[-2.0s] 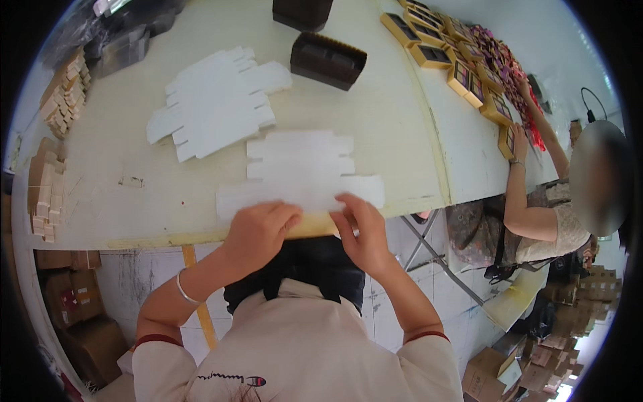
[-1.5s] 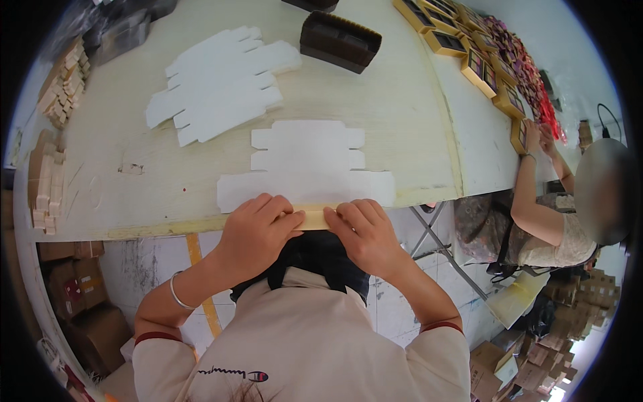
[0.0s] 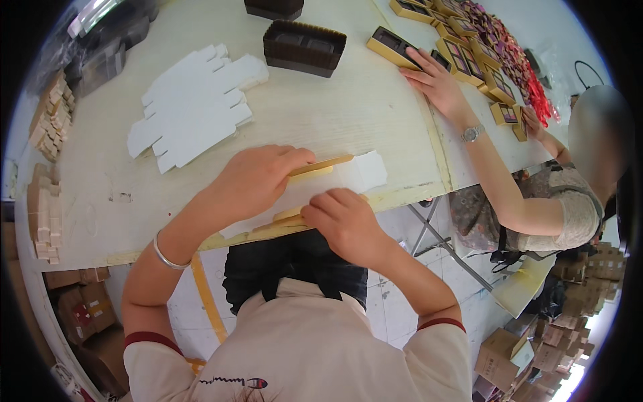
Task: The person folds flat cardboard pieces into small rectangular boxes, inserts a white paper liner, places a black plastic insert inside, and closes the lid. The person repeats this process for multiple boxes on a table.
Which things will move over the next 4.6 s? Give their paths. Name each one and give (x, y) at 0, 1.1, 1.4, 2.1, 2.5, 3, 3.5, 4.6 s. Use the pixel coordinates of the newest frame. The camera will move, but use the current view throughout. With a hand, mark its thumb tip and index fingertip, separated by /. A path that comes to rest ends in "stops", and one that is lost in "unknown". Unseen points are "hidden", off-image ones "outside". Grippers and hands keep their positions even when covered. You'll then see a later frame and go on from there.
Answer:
gold and white cardboard box: (306, 189) (317, 189) (313, 180) (311, 180) (309, 178) (309, 180) (317, 175) (294, 189)
left hand: (282, 174)/(305, 161) (281, 247)/(296, 221) (311, 238)/(307, 220) (311, 242)/(316, 217) (306, 223)/(311, 198) (304, 227)/(302, 225) (298, 227)/(298, 225) (282, 237)/(283, 222)
right hand: (313, 222)/(310, 214) (330, 233)/(328, 219) (319, 231)/(328, 227) (335, 243)/(320, 223) (322, 222)/(324, 210) (325, 229)/(321, 220) (326, 231)/(324, 222) (324, 235)/(325, 222)

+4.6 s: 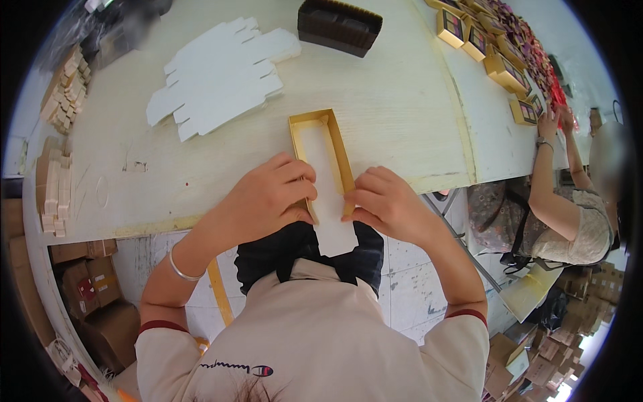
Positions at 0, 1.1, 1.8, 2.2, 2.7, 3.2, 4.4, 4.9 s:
gold and white cardboard box: (321, 166) (321, 150) (323, 155) (326, 153) (332, 153) (333, 154) (345, 162) (319, 167)
black plastic insert: (341, 22) (341, 22) (341, 22) (341, 22) (341, 22) (339, 20) (347, 159) (320, 163)
left hand: (305, 214)/(309, 198) (317, 194)/(325, 168) (330, 201)/(325, 194) (317, 198)/(314, 194) (326, 206)/(307, 191) (305, 191)/(311, 142) (315, 189)/(315, 127) (290, 190)/(312, 128)
right hand: (348, 216)/(351, 202) (337, 189)/(343, 184) (343, 202)/(341, 190) (347, 189)/(344, 171) (349, 122)/(343, 120) (361, 37)/(368, 30) (364, 119)/(370, 134) (356, 204)/(345, 146)

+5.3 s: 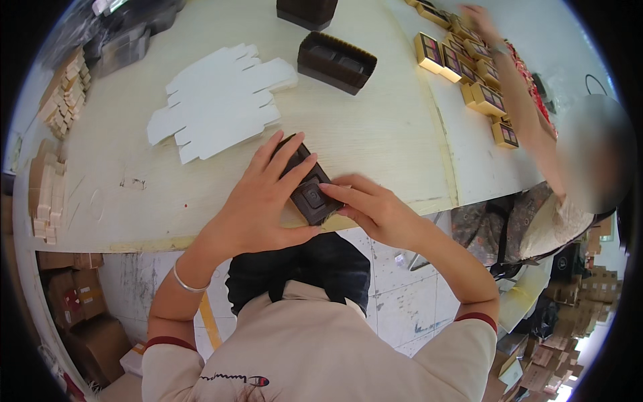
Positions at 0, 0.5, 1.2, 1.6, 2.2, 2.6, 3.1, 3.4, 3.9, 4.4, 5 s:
gold and white cardboard box: (306, 185) (305, 179) (306, 184) (429, 132) (439, 118) stops
black plastic insert: (306, 182) (304, 176) (306, 181) (434, 126) (445, 116) stops
gold and white cardboard box: (221, 103) (221, 103) (221, 103) (224, 98) (283, 152) (301, 189) (303, 196) (327, 196) (315, 203) stops
left hand: (308, 226)/(318, 160) (314, 216)/(327, 166) (294, 193)/(306, 169) (236, 154)/(229, 120) (242, 215)/(244, 198) (304, 220)/(305, 210) (293, 223)/(289, 214) (317, 251)/(314, 219) (301, 177)/(319, 163) (300, 180)/(324, 170) (298, 220)/(298, 203)
right hand: (340, 214)/(324, 189) (345, 203)/(328, 190) (317, 223)/(322, 192) (439, 158)/(447, 134) (327, 226)/(326, 209) (332, 240)/(326, 227) (338, 221)/(334, 217) (345, 244)/(340, 236) (354, 252)/(350, 230) (327, 240)/(327, 220) (327, 212)/(325, 203)

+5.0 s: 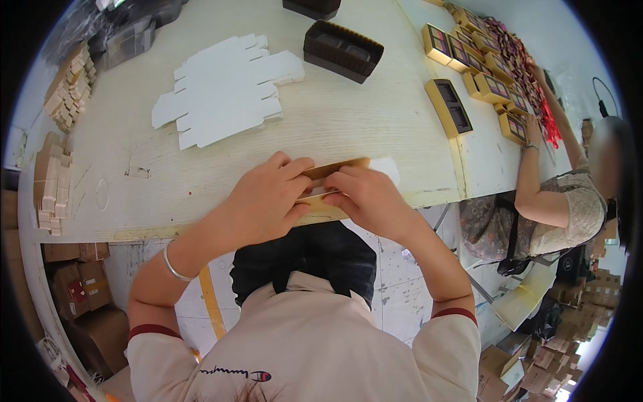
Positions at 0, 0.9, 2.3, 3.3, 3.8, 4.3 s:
gold and white cardboard box: (320, 187) (316, 173) (312, 160) (330, 174) (323, 187) (319, 175)
left hand: (304, 209)/(304, 192) (314, 221)/(310, 209) (305, 209)/(305, 202) (310, 207)/(307, 189) (301, 242)/(309, 211) (310, 222)/(305, 212)
right hand: (334, 201)/(332, 191) (319, 221)/(331, 217) (321, 215)/(319, 198) (334, 214)/(336, 202) (339, 247)/(338, 219) (333, 226)/(333, 220)

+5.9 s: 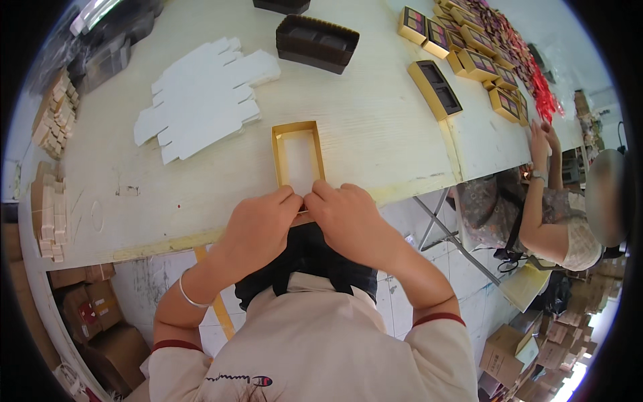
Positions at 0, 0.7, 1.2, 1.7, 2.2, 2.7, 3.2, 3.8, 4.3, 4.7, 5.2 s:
gold and white cardboard box: (299, 168) (299, 164) (304, 168) (328, 180) (305, 182) (290, 172) (290, 164) (293, 171) (393, 115) (442, 81) (439, 78)
black plastic insert: (318, 38) (313, 36) (328, 3) (329, 176) (304, 179) (290, 169) (291, 161) (293, 168) (398, 109) (447, 78) (439, 74)
left hand: (295, 215)/(293, 211) (288, 201)/(286, 144) (291, 210)/(275, 143) (298, 214)/(295, 148) (279, 211)/(294, 148) (297, 219)/(299, 145) (301, 202)/(309, 147) (274, 172)/(282, 136) (241, 165)/(226, 117) (209, 159)/(203, 124) (206, 156)/(201, 131)
right hand: (322, 215)/(318, 209) (349, 77)/(341, 53) (361, 31)/(366, 32) (349, 138)/(356, 146) (348, 203)/(338, 153) (316, 213)/(317, 175) (339, 190)/(319, 169) (317, 190)/(316, 167) (407, 147)/(410, 106) (444, 99)/(449, 75) (413, 72)/(424, 65)

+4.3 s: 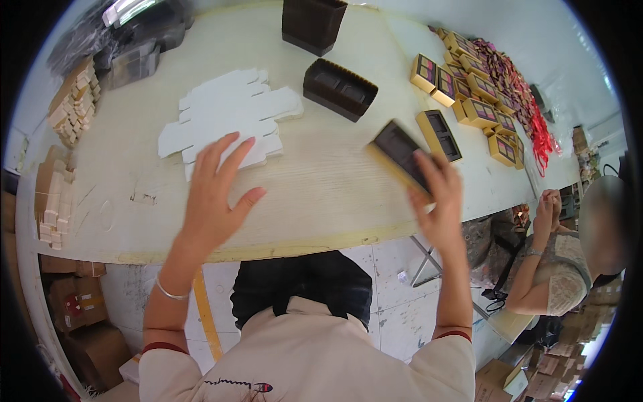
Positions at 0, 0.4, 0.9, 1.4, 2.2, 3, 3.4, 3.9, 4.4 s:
gold and white cardboard box: (400, 161) (445, 129) (443, 126) (448, 133) stops
black plastic insert: (405, 156) (450, 126) (443, 123) (454, 130) stops
gold and white cardboard box: (229, 121) (230, 121) (226, 123) (225, 125) (304, 219) (318, 238) (324, 209) (311, 195) (315, 216)
left hand: (260, 194)/(252, 147) (228, 182)/(226, 148) (225, 179)/(223, 154) (213, 170)/(215, 153) (293, 258)/(294, 249) (289, 238)/(302, 213) (315, 231)/(317, 206) (308, 234)/(308, 216) (299, 243)/(304, 233)
right hand: (410, 190)/(415, 154) (446, 146)/(453, 123) (420, 119)/(431, 113) (375, 139)/(380, 113) (332, 258)/(323, 248) (343, 269)/(336, 245) (332, 248)/(335, 237) (328, 240)/(333, 204) (340, 244)/(333, 238)

